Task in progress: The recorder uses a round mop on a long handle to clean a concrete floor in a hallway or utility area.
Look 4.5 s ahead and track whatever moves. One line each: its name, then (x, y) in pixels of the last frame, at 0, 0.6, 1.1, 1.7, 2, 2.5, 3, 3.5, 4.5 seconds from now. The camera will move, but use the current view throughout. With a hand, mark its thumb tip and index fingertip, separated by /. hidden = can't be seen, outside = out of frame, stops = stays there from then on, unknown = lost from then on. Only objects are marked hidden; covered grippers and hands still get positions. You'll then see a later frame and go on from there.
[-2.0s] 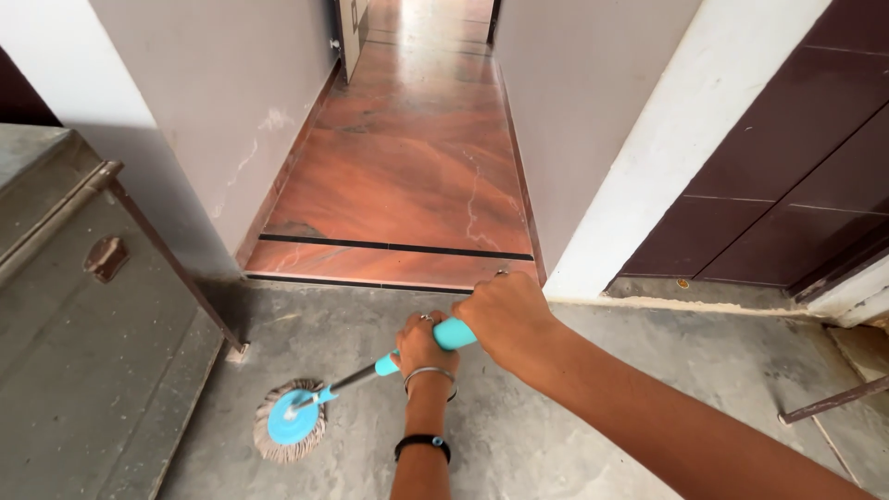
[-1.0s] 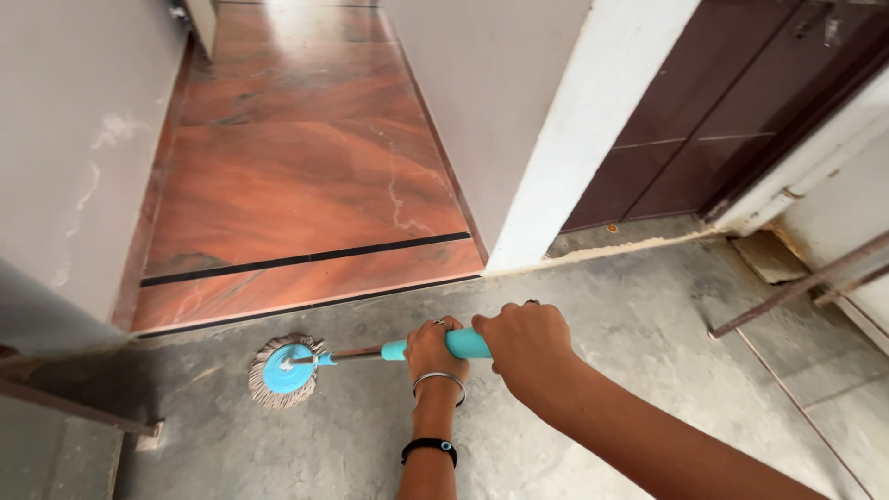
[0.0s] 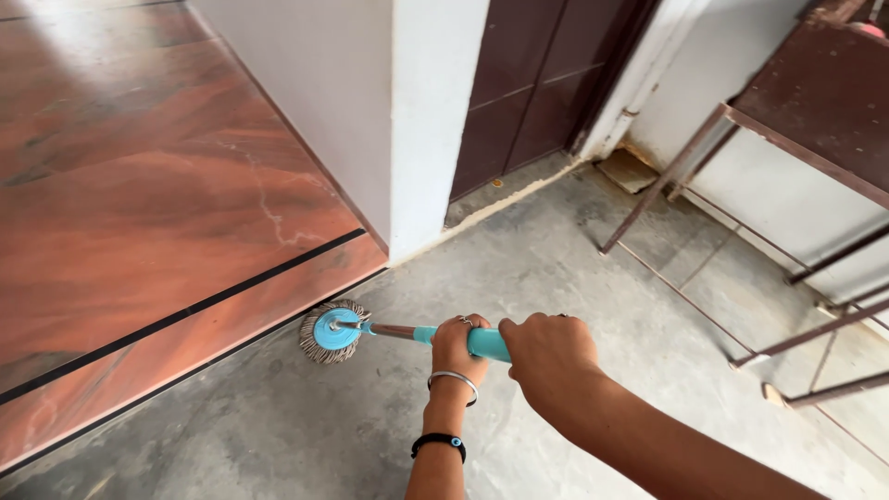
turquoise round spin mop with long handle: (396, 331) (453, 304) (496, 285) (584, 228) (616, 209) (666, 200) (673, 219) (635, 251) (493, 329)
left hand: (476, 343)/(487, 337) (512, 318)/(527, 306) (547, 299)/(555, 285) (629, 240)/(640, 231) (660, 228)/(674, 222) (715, 231)/(730, 227) (714, 254)/(725, 251) (672, 277)/(680, 273) (536, 336)/(542, 319)
right hand: (521, 376)/(525, 344) (576, 336)/(573, 305) (621, 308)/(605, 276) (705, 236)/(695, 214) (734, 225)/(727, 202) (783, 232)/(786, 209) (786, 259)/(781, 234) (758, 287)/(739, 254) (640, 339)/(594, 310)

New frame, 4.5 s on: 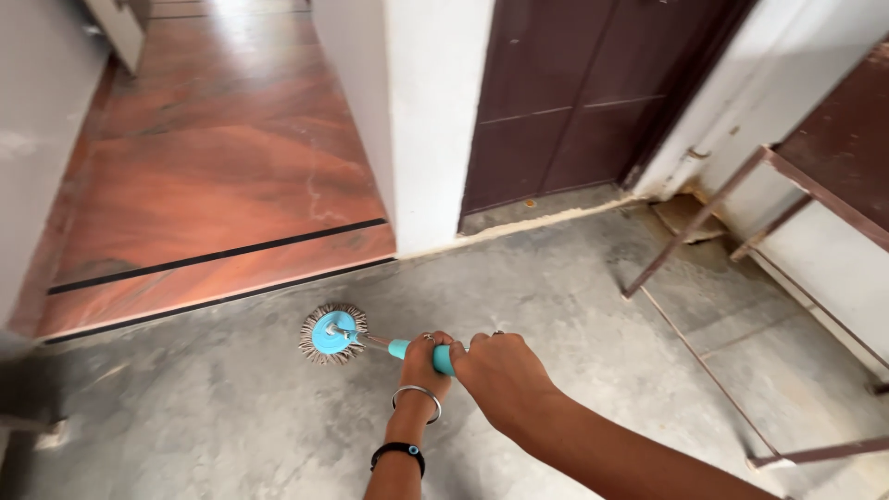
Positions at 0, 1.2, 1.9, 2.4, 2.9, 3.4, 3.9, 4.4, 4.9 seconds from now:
turquoise round spin mop with long handle: (378, 343) (239, 477) (382, 464) (493, 414) (624, 367) (710, 376) (794, 401) outside outside
left hand: (441, 364)/(450, 349) (344, 451)/(350, 426) (466, 457)/(480, 433) (574, 417)/(591, 403) (704, 389)/(720, 383) (798, 422)/(818, 422) (881, 474)/outside outside outside
right hand: (505, 390)/(470, 348) (390, 467)/(357, 434) (539, 491)/(510, 443) (664, 454)/(638, 407) (805, 433)/(780, 382) outside outside outside outside

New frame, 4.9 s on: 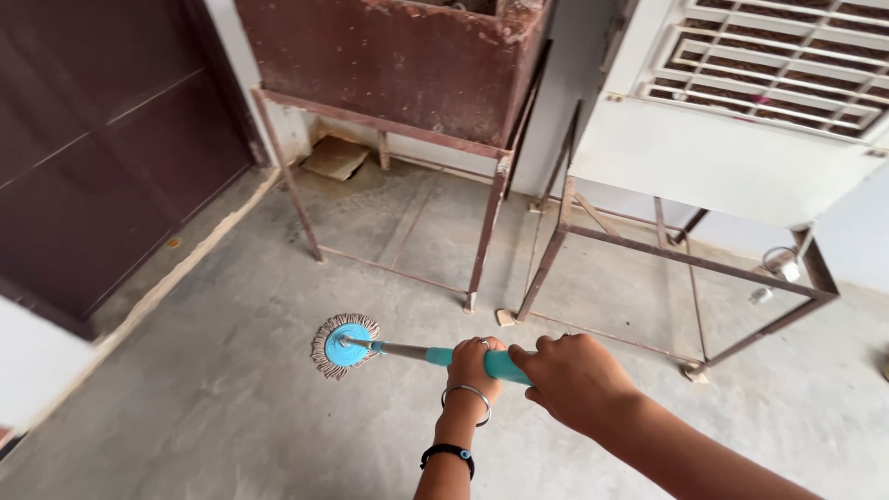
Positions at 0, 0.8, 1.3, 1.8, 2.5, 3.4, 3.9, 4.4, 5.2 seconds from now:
turquoise round spin mop with long handle: (408, 351) (231, 495) outside outside outside (413, 434) (468, 399) (428, 421) outside
left hand: (487, 368)/(502, 358) (336, 476)/(349, 457) outside outside outside (497, 396)/(510, 381) (543, 386)/(558, 371) (501, 401)/(511, 395) outside
right hand: (534, 397)/(522, 352) outside/(346, 470) outside outside outside (574, 428)/(535, 377) (622, 426)/(598, 380) (560, 455)/(547, 409) outside

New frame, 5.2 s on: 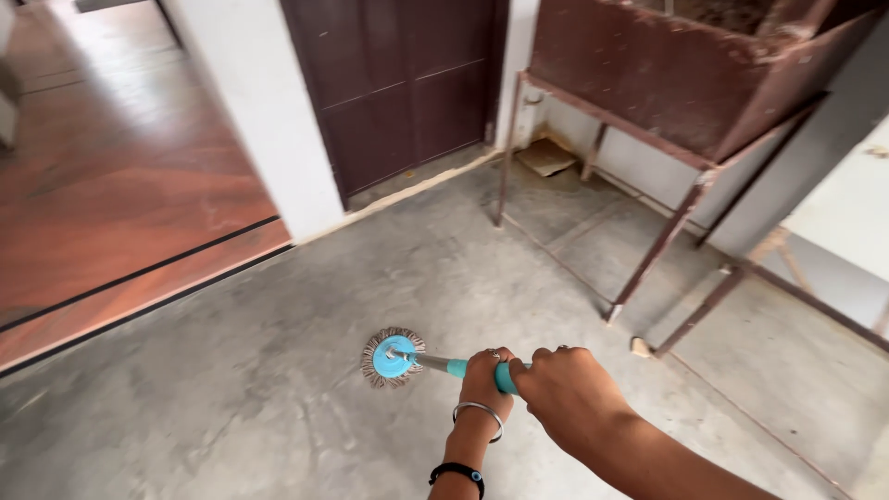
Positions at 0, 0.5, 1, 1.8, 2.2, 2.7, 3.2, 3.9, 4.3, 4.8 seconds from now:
turquoise round spin mop with long handle: (436, 362) (306, 424) (253, 466) (394, 474) (481, 454) (567, 414) (647, 380) (723, 387) (728, 396) (681, 423)
left hand: (496, 386)/(511, 373) (390, 433)/(399, 420) (352, 457)/(358, 444) (484, 460)/(496, 438) (561, 448)/(579, 432) (650, 421)/(667, 415) (743, 412)/(754, 408) (811, 432)/(826, 431) (804, 438)/(813, 437) (743, 450)/(752, 443)
right hand: (543, 409)/(538, 373) (420, 468)/(403, 420) (386, 482)/(356, 449) (553, 480)/(517, 432) (651, 479)/(609, 425) (746, 462)/(713, 406) (838, 453)/(814, 397) outside outside outside/(841, 445)

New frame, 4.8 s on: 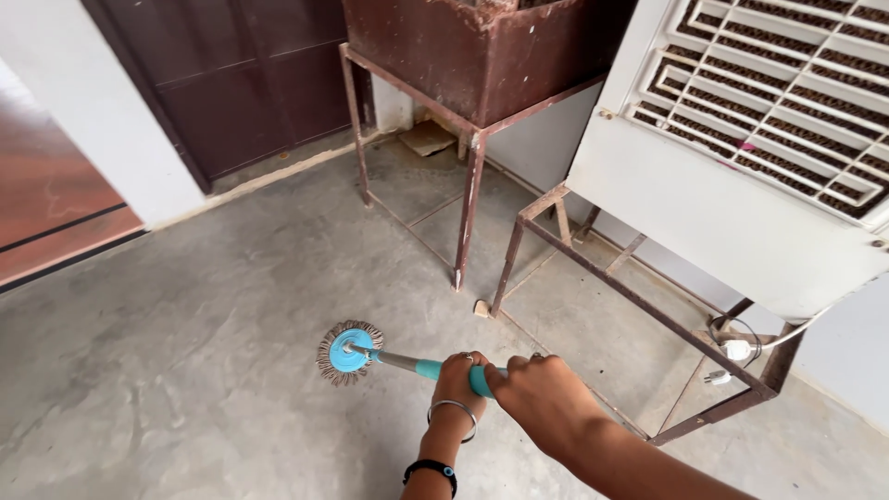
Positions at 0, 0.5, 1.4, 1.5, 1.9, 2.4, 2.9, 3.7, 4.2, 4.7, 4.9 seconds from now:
turquoise round spin mop with long handle: (401, 362) (291, 427) outside outside outside outside outside (611, 461) (666, 425) (633, 423) (605, 429)
left hand: (478, 382)/(485, 375) (377, 431)/(390, 415) outside/(300, 486) outside/(301, 489) outside/(326, 494) outside outside/(517, 484) (697, 468)/(710, 464) (758, 440)/(766, 434) (709, 433)/(720, 425) (669, 438)/(686, 426)
right hand: (541, 406)/(502, 363) (435, 449)/(388, 407) outside/(281, 497) outside/(275, 497) outside outside outside outside/(780, 472) outside/(836, 445) (833, 486)/(782, 435) (784, 497)/(744, 445)

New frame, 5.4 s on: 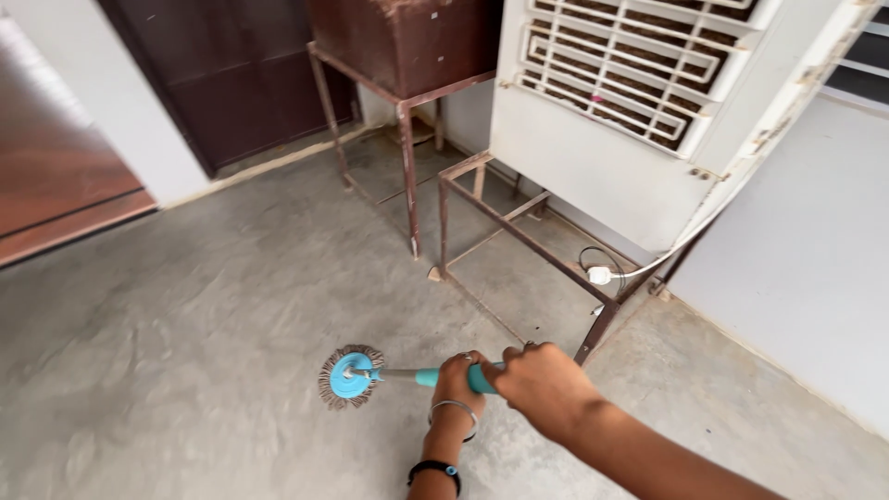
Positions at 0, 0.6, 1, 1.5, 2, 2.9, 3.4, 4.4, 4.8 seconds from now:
turquoise round spin mop with long handle: (403, 375) (288, 490) outside outside outside (492, 482) (604, 472) outside outside
left hand: (473, 385)/(484, 373) (377, 474)/(386, 451) (362, 488)/(370, 472) (382, 499)/(393, 479) (431, 490)/(442, 468) (585, 480)/(599, 461) (706, 485)/(725, 469) outside outside
right hand: (533, 393)/(503, 367) (441, 482)/(417, 467) outside/(382, 479) outside/(407, 494) outside/(435, 476) outside/(629, 467) outside/(787, 481) outside outside

